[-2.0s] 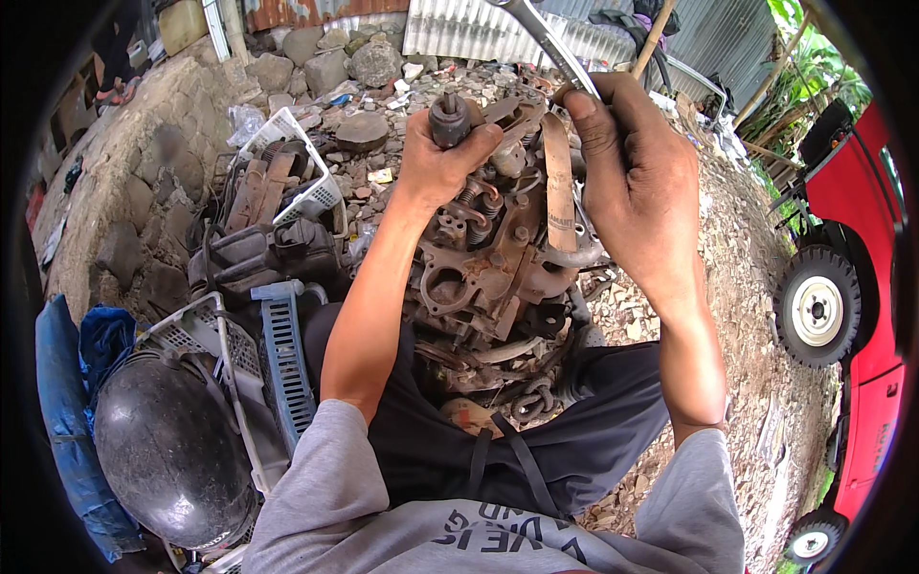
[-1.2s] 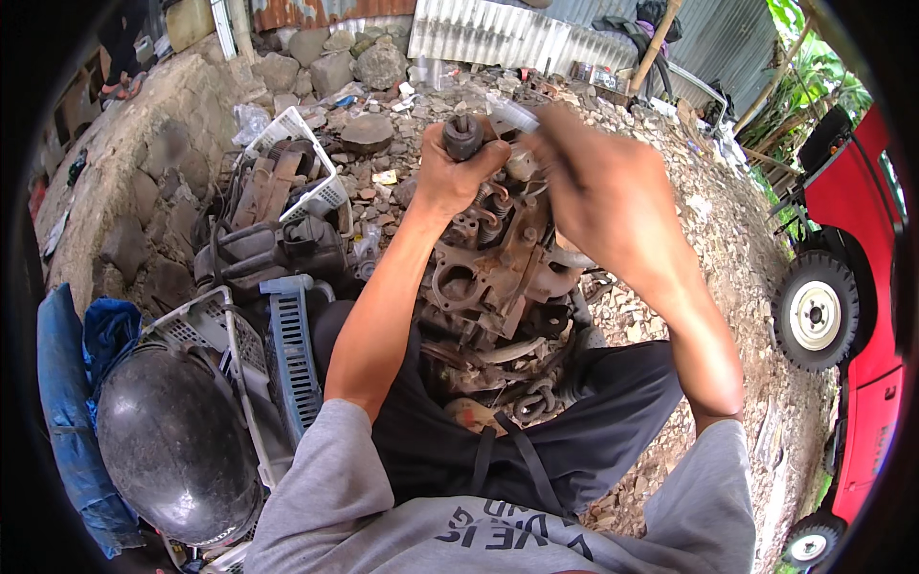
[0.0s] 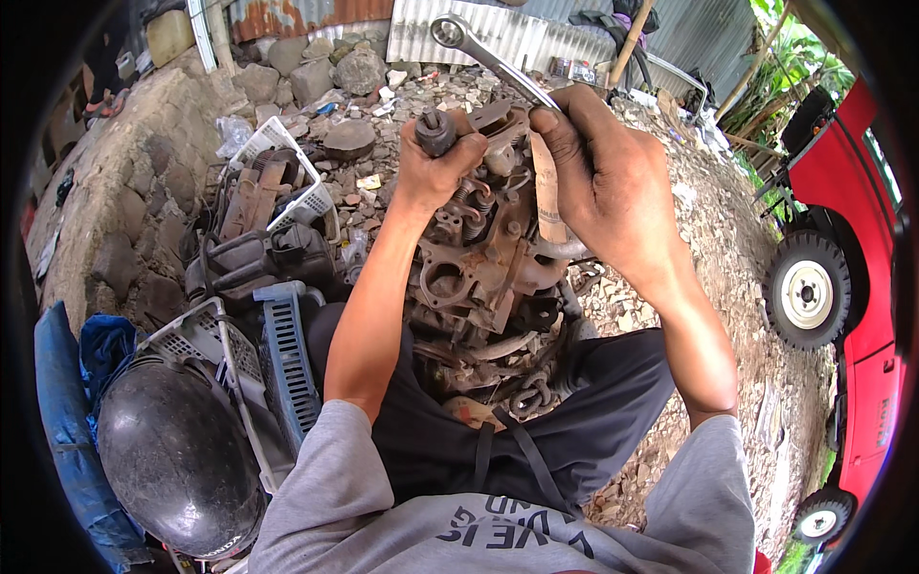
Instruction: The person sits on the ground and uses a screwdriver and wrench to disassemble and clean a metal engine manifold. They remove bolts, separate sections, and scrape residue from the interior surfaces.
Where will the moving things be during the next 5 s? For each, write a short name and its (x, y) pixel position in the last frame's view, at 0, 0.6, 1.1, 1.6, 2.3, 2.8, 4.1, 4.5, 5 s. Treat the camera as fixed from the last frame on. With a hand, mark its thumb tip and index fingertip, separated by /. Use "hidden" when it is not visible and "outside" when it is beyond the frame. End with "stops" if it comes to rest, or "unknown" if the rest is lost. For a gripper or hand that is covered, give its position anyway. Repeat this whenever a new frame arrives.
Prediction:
silver combination wrench: (523, 83) (534, 104) (524, 102) (499, 110) (503, 128) (574, 147) (441, 110) (454, 56) (451, 46)
black-handled screwdriver: (435, 136) (429, 139) (443, 146) (453, 151) (438, 147) (395, 133) (425, 136) stops
left hand: (480, 139)/(472, 157) (474, 145)/(464, 160) (488, 152)/(475, 165) (495, 155)/(480, 167) (481, 146)/(472, 162) (449, 129)/(432, 146) (467, 140)/(459, 155) (472, 143)/(470, 152) (468, 143)/(461, 158)
right hand: (534, 125)/(552, 122) (551, 143)/(565, 144) (548, 146)/(557, 137) (537, 163)/(539, 147) (528, 165)/(540, 152) (578, 174)/(577, 187) (484, 125)/(495, 113) (485, 123)/(492, 112) (467, 102)/(491, 99)

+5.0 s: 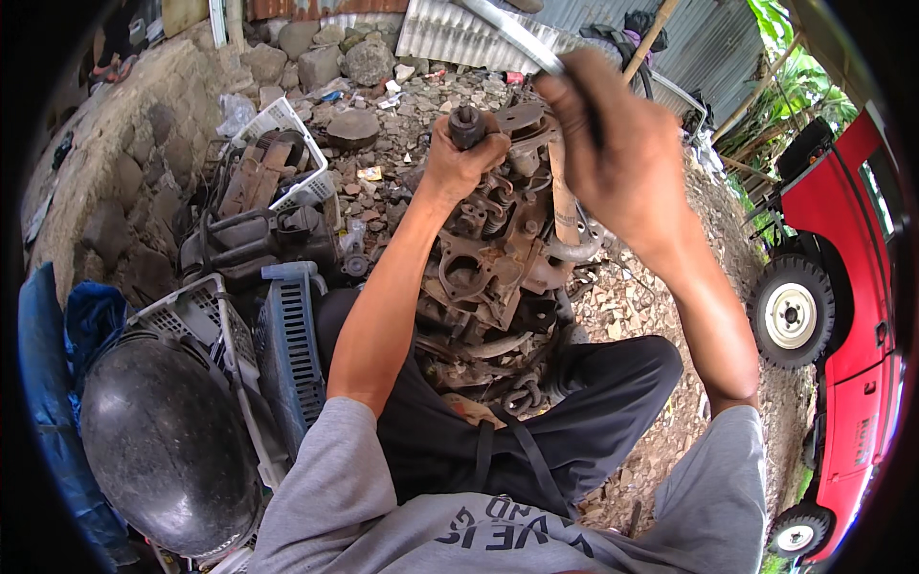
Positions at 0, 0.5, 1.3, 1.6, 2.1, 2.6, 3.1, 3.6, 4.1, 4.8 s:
silver combination wrench: (528, 43) (520, 85) (624, 146) (603, 161) hidden hidden hidden hidden hidden hidden
black-handled screwdriver: (465, 131) (464, 132) (364, 97) (348, 103) (376, 113) (445, 121) (588, 192) (603, 190) (594, 185) (583, 190)
left hand: (505, 137)/(497, 152) (505, 137)/(498, 153) (402, 71)/(397, 112) (349, 62)/(364, 96) (363, 72)/(399, 101) (465, 93)/(479, 114) (509, 153)/(493, 112) (458, 156)/(448, 161) (487, 234)/(459, 195) (463, 210)/(441, 191)
right hand: (538, 97)/(555, 99) (536, 139)/(539, 127) (623, 168)/(620, 169) (615, 176)/(613, 160) (589, 207)/(586, 203) (561, 198)/(566, 180) (563, 215)/(565, 198) (589, 187)/(582, 195) (584, 188)/(579, 189) (574, 197)/(574, 193)

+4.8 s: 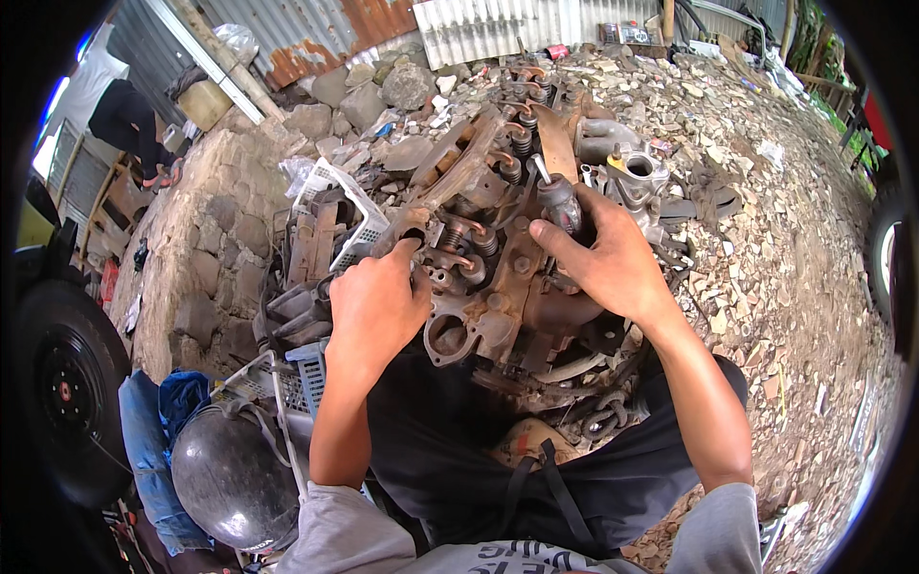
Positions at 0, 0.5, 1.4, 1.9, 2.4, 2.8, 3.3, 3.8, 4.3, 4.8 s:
black-handled screwdriver: (561, 208) (558, 211) (552, 210) (556, 207) (565, 216) (508, 214) (423, 239) (386, 227) (365, 207) (374, 209)
left hand: (427, 274)/(406, 257) (388, 249)/(386, 259) (402, 265)/(391, 246) (462, 295)/(431, 254) (401, 159)/(389, 164) (433, 170)/(438, 207) stops
right hand: (539, 229)/(558, 213) (536, 229)/(555, 212) (529, 232)/(547, 217) (530, 229)/(550, 219) (538, 215)/(543, 201) (491, 148)/(524, 192) (400, 224)/(438, 239) (354, 204)/(378, 223) (338, 193)/(371, 211) (347, 189)/(378, 208)

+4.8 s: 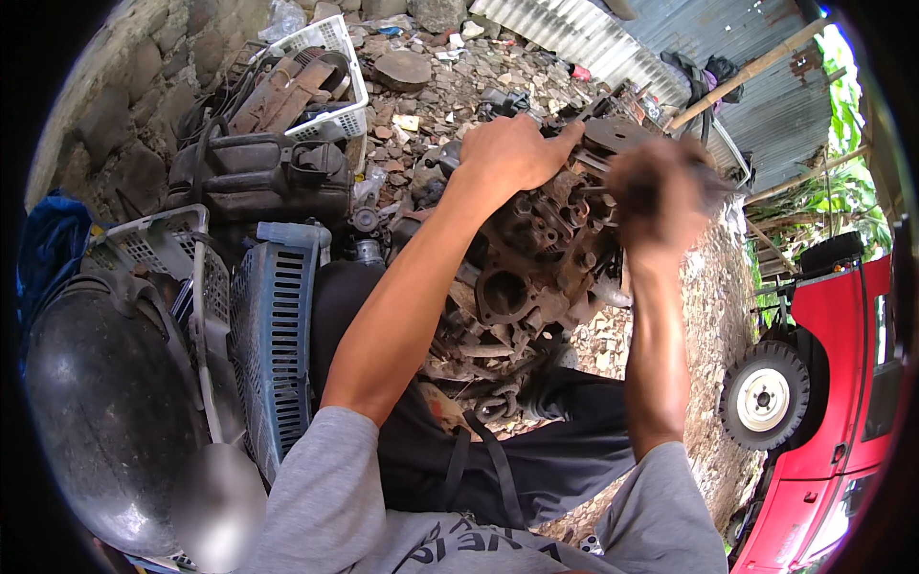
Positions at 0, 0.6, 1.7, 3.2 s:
black-handled screwdriver: (675, 184) (722, 200) (651, 170) (654, 166)
right hand: (667, 143)/(665, 180) (699, 142)/(693, 181) (631, 122)/(622, 148) (632, 127)/(625, 158)

